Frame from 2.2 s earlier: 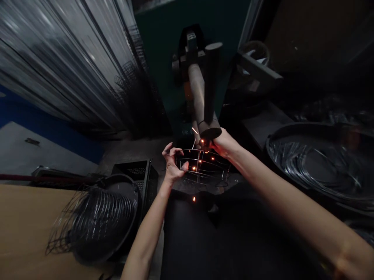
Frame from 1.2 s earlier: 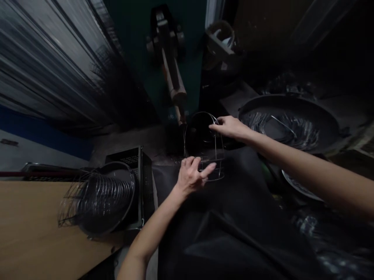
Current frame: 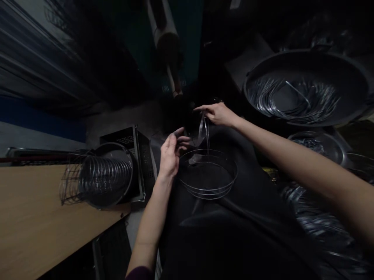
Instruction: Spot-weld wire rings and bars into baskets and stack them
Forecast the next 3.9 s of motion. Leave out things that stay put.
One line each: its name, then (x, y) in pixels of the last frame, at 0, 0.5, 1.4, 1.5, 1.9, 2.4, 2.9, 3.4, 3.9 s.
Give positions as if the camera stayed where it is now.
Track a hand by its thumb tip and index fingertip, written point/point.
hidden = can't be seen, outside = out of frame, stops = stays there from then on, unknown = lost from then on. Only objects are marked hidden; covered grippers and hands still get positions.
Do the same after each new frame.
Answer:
round wire basket: (208, 173) (201, 175) (189, 174) (189, 174) (190, 173) (201, 171) (188, 138) (184, 110) (181, 108)
arched wire loop: hidden hidden (201, 125) (215, 120) (220, 123) (198, 131) (187, 102) (181, 92) hidden
left hand: (176, 132)/(184, 129) (199, 133)/(202, 142) (185, 128)/(188, 137) (182, 129)/(187, 136) (178, 127)/(182, 133) (188, 192)/(194, 179) (183, 142)/(165, 123) (177, 116)/(161, 100) (174, 109)/(152, 86)
right hand: (203, 112)/(193, 110) (190, 109)/(185, 102) (203, 147)/(206, 151) (216, 135)/(219, 139) (220, 140)/(225, 142) (190, 160)/(196, 159) (178, 104)/(188, 105) (171, 80)/(183, 81) (169, 76)/(181, 76)

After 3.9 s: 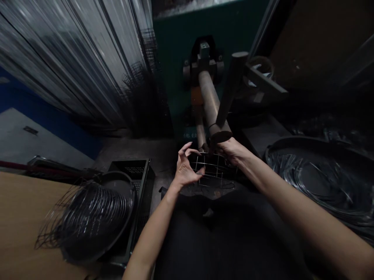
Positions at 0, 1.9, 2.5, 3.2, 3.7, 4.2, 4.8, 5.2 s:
round wire basket: (213, 171) (211, 172) (252, 276) (244, 261) (242, 264) (230, 260) outside (232, 265)
left hand: (204, 168)/(191, 145) (197, 171)/(188, 151) (212, 213)/(219, 197) (239, 232)/(243, 217) (231, 201)/(233, 191) (207, 172)/(211, 162) (202, 168)/(205, 162) (202, 160)/(199, 158)
right hand: (207, 140)/(216, 141) (212, 122)/(221, 124) (271, 264)/(261, 243) (266, 226)/(251, 205) (253, 202)/(240, 188) (240, 173)/(224, 162) (229, 169)/(218, 164) (227, 162)/(216, 158)

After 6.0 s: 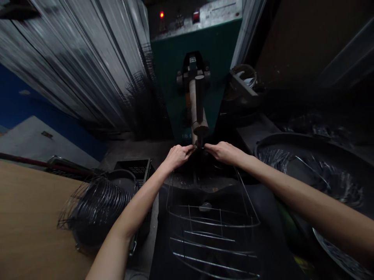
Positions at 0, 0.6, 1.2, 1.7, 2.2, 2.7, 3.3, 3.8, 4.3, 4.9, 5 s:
round wire basket: (213, 232) (209, 227) (208, 223) (219, 226) (195, 207) (201, 179) (191, 173) (181, 169) stops
short wire bar: hidden hidden hidden hidden hidden hidden (227, 163) (209, 156) (202, 153) stops
left hand: (194, 150)/(193, 151) (192, 150)/(189, 150) (188, 151)/(186, 154) (168, 182)/(173, 182) (169, 186)/(174, 192) (183, 169)/(186, 170) (169, 168)/(173, 165) (163, 168)/(167, 165) (162, 166)/(166, 164) stops
right hand: (207, 151)/(204, 149) (204, 149)/(205, 148) (210, 150)/(212, 154) (240, 157)/(238, 160) (299, 191)/(288, 182) (335, 231)/(348, 248) (228, 162)/(229, 166) (209, 159)/(212, 161) (203, 155)/(207, 157) (201, 152)/(205, 153) (201, 152)/(205, 153)

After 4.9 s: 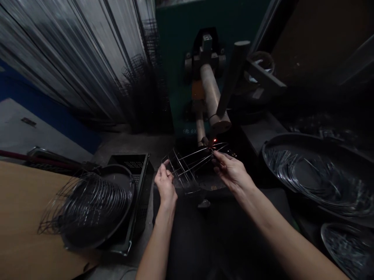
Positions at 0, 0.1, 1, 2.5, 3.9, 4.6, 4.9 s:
round wire basket: (185, 170) (184, 169) (184, 183) (194, 174) (186, 166) stops
short wire bar: (212, 149) (211, 149) (201, 166) hidden hidden hidden hidden
short wire bar: hidden hidden hidden (331, 214) (215, 153) (212, 152) (212, 151)
left hand: (163, 162)/(167, 160) (163, 162)/(168, 160) (177, 187)/(182, 185) (168, 172)/(175, 177) (163, 166)/(170, 170) (164, 164)/(170, 169) (164, 162)/(170, 168)
right hand: (211, 150)/(215, 152) (212, 150)/(215, 152) (203, 172)/(202, 173) (318, 212)/(317, 211) (217, 156)/(218, 159) (215, 155)/(218, 156) (213, 153)/(217, 154)

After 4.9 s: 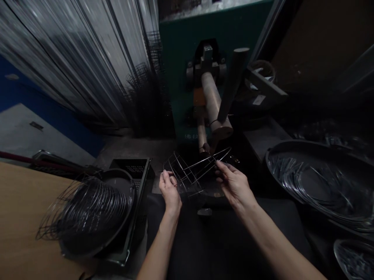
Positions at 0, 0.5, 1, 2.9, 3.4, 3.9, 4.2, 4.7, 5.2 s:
round wire basket: hidden hidden hidden (53, 244) (71, 218) (163, 222) (242, 226) (225, 221) (248, 229)
left hand: (165, 169)/(171, 174) (164, 166)/(170, 171) (161, 162)/(167, 167) (42, 268)/(43, 256) (25, 222)/(41, 218) unknown
right hand: (215, 161)/(219, 162) (215, 157)/(218, 159) (234, 167)/(234, 168) unknown

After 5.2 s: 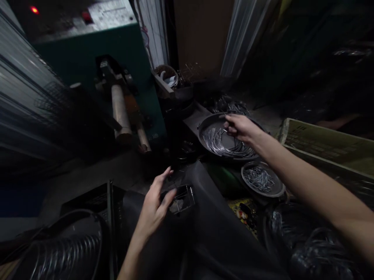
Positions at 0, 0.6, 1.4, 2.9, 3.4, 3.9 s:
round wire basket: (178, 199) (176, 198) (173, 197) (161, 167) (163, 167) (152, 170)
arched wire loop: (225, 136) (181, 126) (159, 173) (153, 154) hidden hidden
left hand: (178, 189)/(174, 167) (175, 178)/(174, 177) (165, 202)/(147, 181) (148, 168)/(126, 153) (147, 167)/(129, 153) (133, 207)/(109, 201)
right hand: (227, 120)/(223, 125) (167, 169)/(167, 166) (153, 166)/(153, 167) (139, 143)/(144, 142) (138, 142)/(141, 145) (237, 155)/(234, 151)

